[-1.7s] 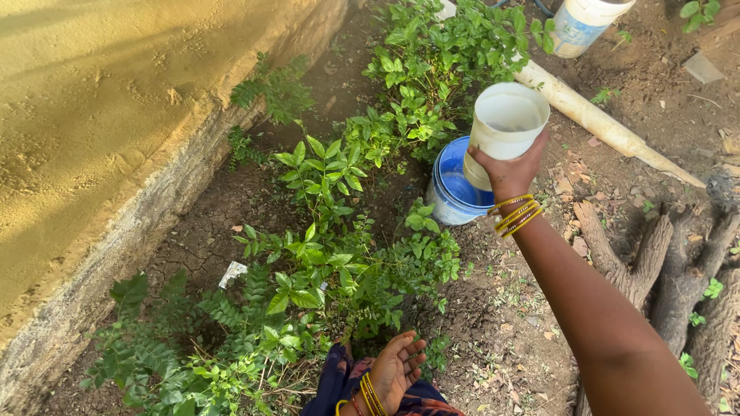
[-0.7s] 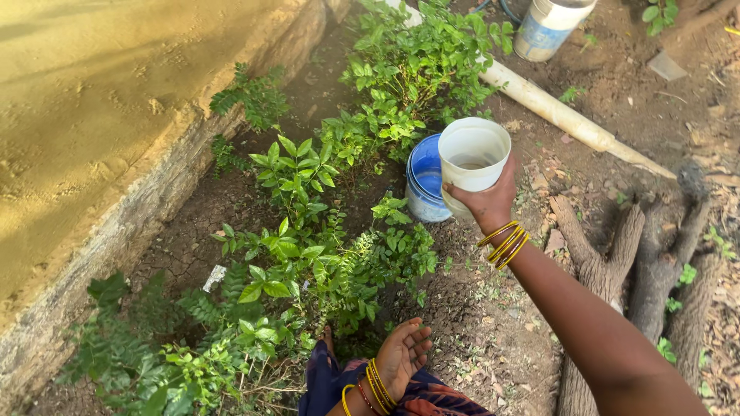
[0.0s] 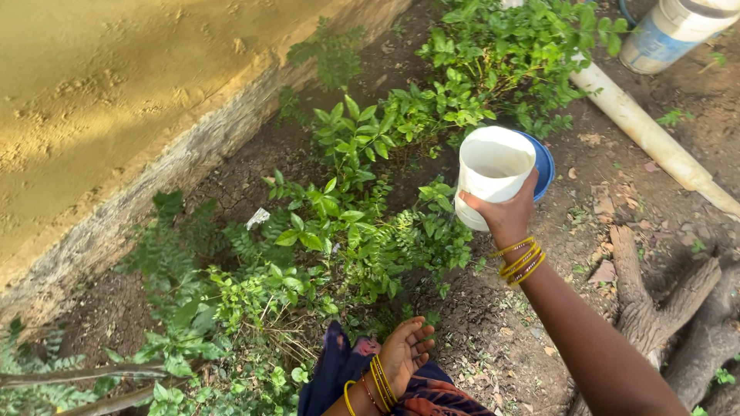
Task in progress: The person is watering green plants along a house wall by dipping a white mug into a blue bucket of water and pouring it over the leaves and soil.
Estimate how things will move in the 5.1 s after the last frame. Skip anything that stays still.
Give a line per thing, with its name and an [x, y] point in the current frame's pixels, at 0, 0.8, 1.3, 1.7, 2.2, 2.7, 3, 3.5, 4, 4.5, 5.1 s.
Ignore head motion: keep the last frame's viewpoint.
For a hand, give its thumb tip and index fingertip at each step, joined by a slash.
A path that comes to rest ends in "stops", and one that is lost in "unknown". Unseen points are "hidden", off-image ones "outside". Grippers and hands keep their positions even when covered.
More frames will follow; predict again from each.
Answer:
white plastic mug: [493, 176] [449, 218] [452, 214] [443, 202] [440, 204] [438, 210] [454, 212] [503, 281] [502, 337] [479, 272] [419, 215]
left hand: [416, 322]/[422, 320] [393, 253]/[443, 255] [384, 240]/[443, 223] [401, 247]/[445, 241] [399, 276]/[424, 256] [402, 278]/[421, 255] [421, 282]/[438, 266] [462, 360]/[470, 362] [471, 400]/[479, 396] [436, 362]/[456, 337] [442, 374]/[483, 346]
right hand: [462, 194]/[516, 156] [414, 247]/[450, 208] [423, 260]/[450, 211] [410, 234]/[463, 186] [410, 234]/[459, 188] [407, 242]/[453, 194] [421, 243]/[471, 197] [463, 303]/[522, 267] [461, 355]/[524, 319] [441, 295]/[500, 256] [392, 244]/[440, 189]

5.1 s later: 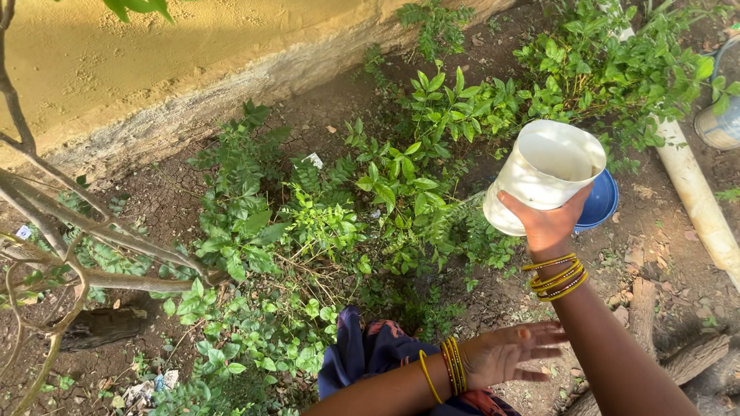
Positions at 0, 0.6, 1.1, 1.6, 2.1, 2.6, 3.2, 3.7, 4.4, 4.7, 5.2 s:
white plastic mug: [542, 177] [546, 145] [540, 119] [523, 110] [508, 122] [501, 117] [486, 107] [458, 85] [469, 63] [503, 72] [536, 104]
left hand: [525, 329]/[556, 322] [468, 302]/[474, 301] [342, 301]/[346, 296] [340, 295]/[346, 291] [409, 232]/[410, 220] [493, 186]/[454, 114] [489, 142]/[445, 68] [474, 122]/[438, 51] [487, 100]/[451, 30] [513, 112]/[487, 32] [533, 142]/[520, 61]
right hand: [501, 198]/[575, 158] [505, 166]/[575, 123] [500, 138]/[567, 96] [485, 130]/[551, 84] [473, 144]/[532, 97] [461, 142]/[522, 105] [478, 155]/[516, 109] [502, 244]/[500, 216] [492, 316]/[490, 291] [484, 325]/[482, 298] [485, 334]/[483, 309]

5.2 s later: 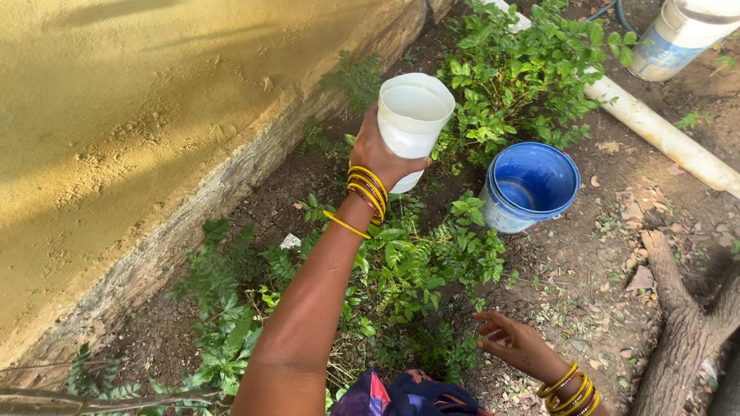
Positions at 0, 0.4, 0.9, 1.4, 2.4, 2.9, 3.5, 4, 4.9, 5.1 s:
white plastic mug: [412, 129] [453, 137] [504, 133] [504, 108] [503, 80] [498, 79] [487, 62] [493, 55] [508, 98] [517, 115]
left hand: [427, 161]/[380, 101] [465, 173]/[422, 105] [508, 173]/[475, 97] [516, 147]/[480, 76] [514, 114]/[481, 52] [507, 113]/[479, 53] [500, 99]/[464, 40] [507, 91]/[466, 32] [530, 129]/[484, 77] [537, 145]/[492, 93]
right hand: [479, 343]/[472, 317] [481, 348]/[476, 320] [495, 356]/[490, 329] [501, 354]/[497, 328] [526, 339]/[520, 319] [522, 337]/[516, 318] [524, 338]/[519, 319] stops

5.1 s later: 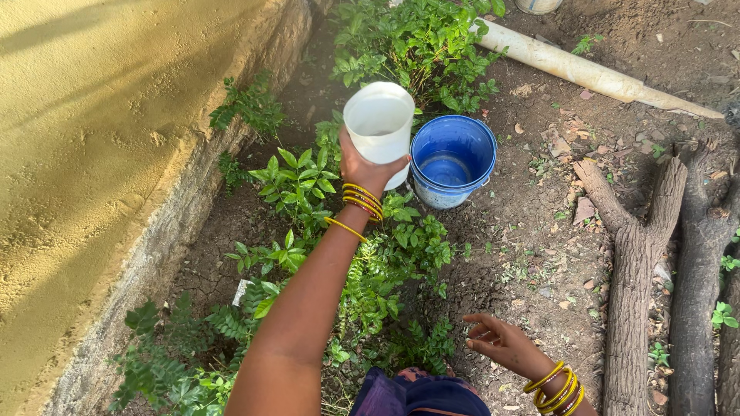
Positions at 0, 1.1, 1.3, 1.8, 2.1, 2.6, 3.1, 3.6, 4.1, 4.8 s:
white plastic mug: [380, 133] [333, 153] [337, 155] [350, 170] [346, 172] [320, 183] [266, 254] [194, 338] [177, 373] [177, 372]
left hand: [409, 156]/[349, 118] [354, 181]/[305, 132] [359, 183]/[309, 136] [374, 194]/[321, 149] [363, 200]/[313, 151] [345, 210]/[292, 165] [299, 265]/[239, 245] [233, 341]/[164, 346] [219, 370]/[156, 382] [219, 366]/[153, 383]
right hand: [469, 343]/[465, 321] [459, 351]/[455, 330] [455, 353]/[450, 330] [449, 358]/[445, 334] [446, 361]/[442, 340] [444, 365]/[438, 342] [439, 361]/[432, 335] [424, 351]/[411, 326] [395, 360]/[383, 334] [391, 367]/[379, 340]

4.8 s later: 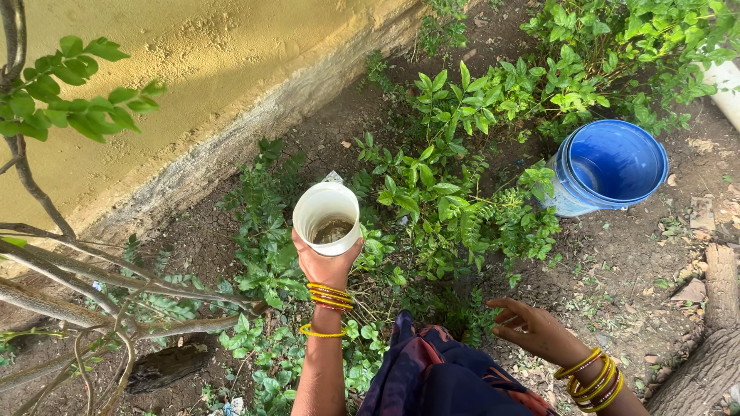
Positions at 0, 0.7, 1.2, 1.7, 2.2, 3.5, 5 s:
white plastic mug: [327, 220] [304, 216] [284, 211] [293, 197] [293, 189] [504, 252] [389, 185]
left hand: [362, 237]/[305, 217] [332, 235]/[266, 219] [317, 225]/[246, 215] [322, 216]/[256, 196] [329, 209]/[262, 188] [517, 302]/[484, 220] [504, 312]/[498, 293]
right hand: [495, 330]/[486, 302] [496, 326]/[487, 299] [500, 325]/[491, 298] [504, 326]/[495, 300] [503, 327]/[494, 302] [492, 305]/[505, 241] [370, 230]/[391, 153]

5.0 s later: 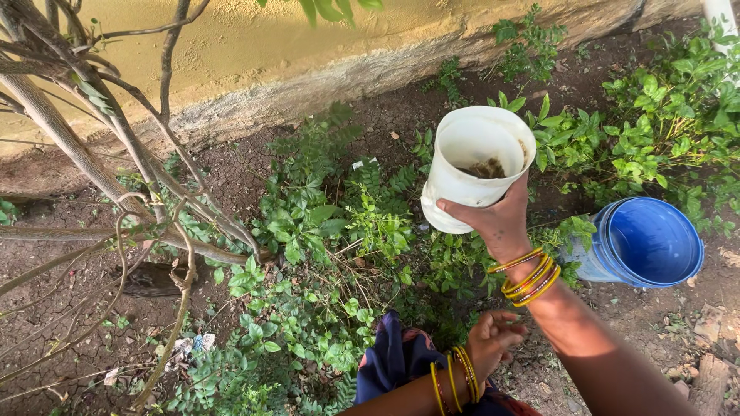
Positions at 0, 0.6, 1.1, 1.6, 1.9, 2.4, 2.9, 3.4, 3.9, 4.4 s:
white plastic mug: [476, 169] [429, 138] [395, 138] [420, 144] [456, 144] [529, 147] [575, 155] [568, 169] [614, 192] [714, 238]
left hand: [518, 337]/[514, 319] [508, 336]/[503, 321] [503, 332]/[497, 316] [502, 331]/[497, 317] [502, 331]/[497, 317] [501, 338]/[497, 324] [496, 342]/[495, 327] [498, 343]/[496, 330] [489, 340]/[489, 329] [471, 336]/[472, 326]
right hand: [442, 205]/[488, 141] [412, 179]/[447, 101] [383, 179]/[412, 100] [405, 184]/[439, 111] [436, 180]/[477, 114] [498, 175]/[555, 116] [538, 181]/[604, 125] [534, 195]/[607, 139] [576, 212]/[655, 167] [664, 243]/outside

